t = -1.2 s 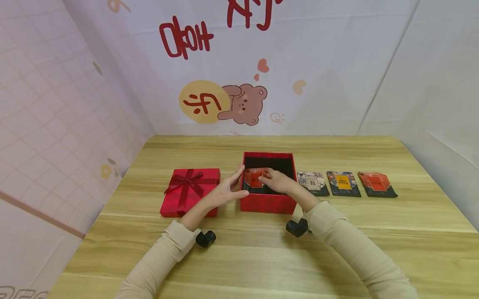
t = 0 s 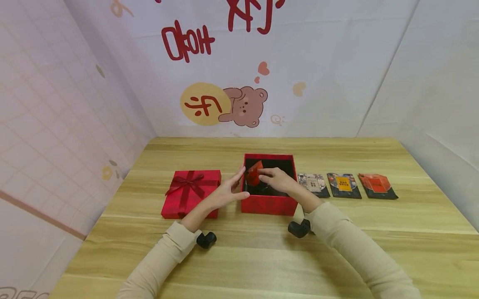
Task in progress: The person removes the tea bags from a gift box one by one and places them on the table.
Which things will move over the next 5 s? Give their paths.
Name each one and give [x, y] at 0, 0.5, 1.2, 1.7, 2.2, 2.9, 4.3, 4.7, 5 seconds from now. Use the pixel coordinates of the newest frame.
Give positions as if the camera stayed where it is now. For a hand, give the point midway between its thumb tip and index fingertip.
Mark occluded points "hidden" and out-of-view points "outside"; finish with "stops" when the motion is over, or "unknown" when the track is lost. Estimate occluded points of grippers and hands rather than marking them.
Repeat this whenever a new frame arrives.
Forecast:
red and black tea bag: [256, 175] [259, 172] [269, 167] [279, 171] [287, 173] [296, 180] [323, 185] [331, 191] [337, 194]
right hand: [259, 173] [263, 171] [279, 166] [290, 169] [300, 173] [310, 180] [336, 185] [345, 190] [351, 193]

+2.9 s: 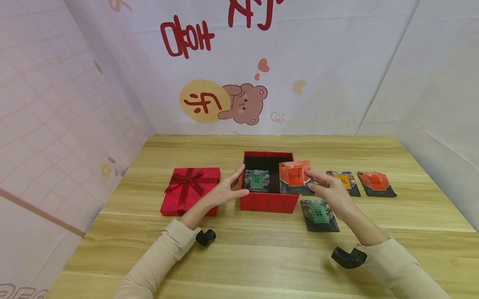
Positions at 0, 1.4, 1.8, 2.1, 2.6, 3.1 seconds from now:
red and black tea bag: [296, 178] [323, 184] [330, 189] [336, 192] [348, 199] [357, 205]
right hand: [309, 178] [336, 183] [344, 188] [350, 191] [361, 198] [372, 205]

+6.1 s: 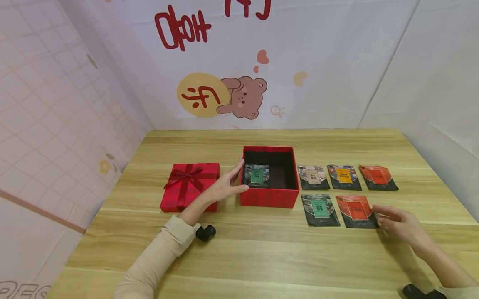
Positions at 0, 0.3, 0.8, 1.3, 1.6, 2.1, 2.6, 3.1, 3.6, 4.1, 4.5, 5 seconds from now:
right hand: [374, 215] [377, 208] [358, 191] [329, 176] [312, 170] [285, 166] [266, 164] [261, 168] [262, 170] [261, 177] stops

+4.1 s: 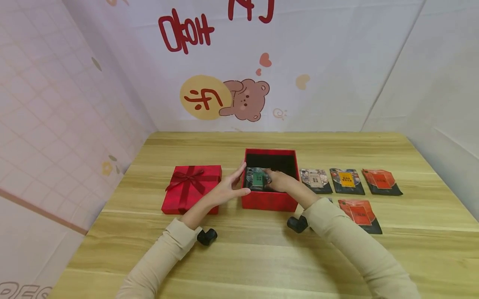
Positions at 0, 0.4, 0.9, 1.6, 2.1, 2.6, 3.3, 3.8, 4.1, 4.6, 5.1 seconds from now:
green and black tea bag: [257, 179] [258, 179] [258, 180] [256, 175] [256, 174] [257, 173] [257, 173] [259, 170] [263, 166] [271, 162] [281, 164]
right hand: [263, 179] [262, 183] [263, 181] [262, 174] [259, 173] [262, 172] [264, 171] [266, 168] [271, 164] [281, 160] [293, 162]

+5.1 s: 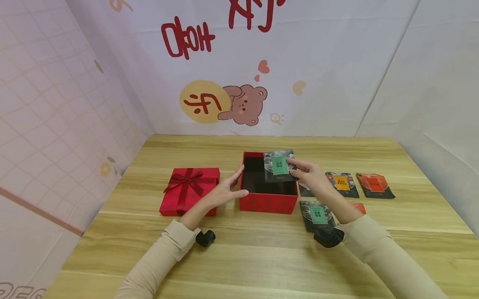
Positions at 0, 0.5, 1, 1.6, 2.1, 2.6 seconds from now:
green and black tea bag: [279, 166] [295, 166] [311, 170] [332, 178] [357, 186] [378, 192]
right hand: [290, 165] [306, 165] [322, 169] [343, 177] [370, 188] [391, 193]

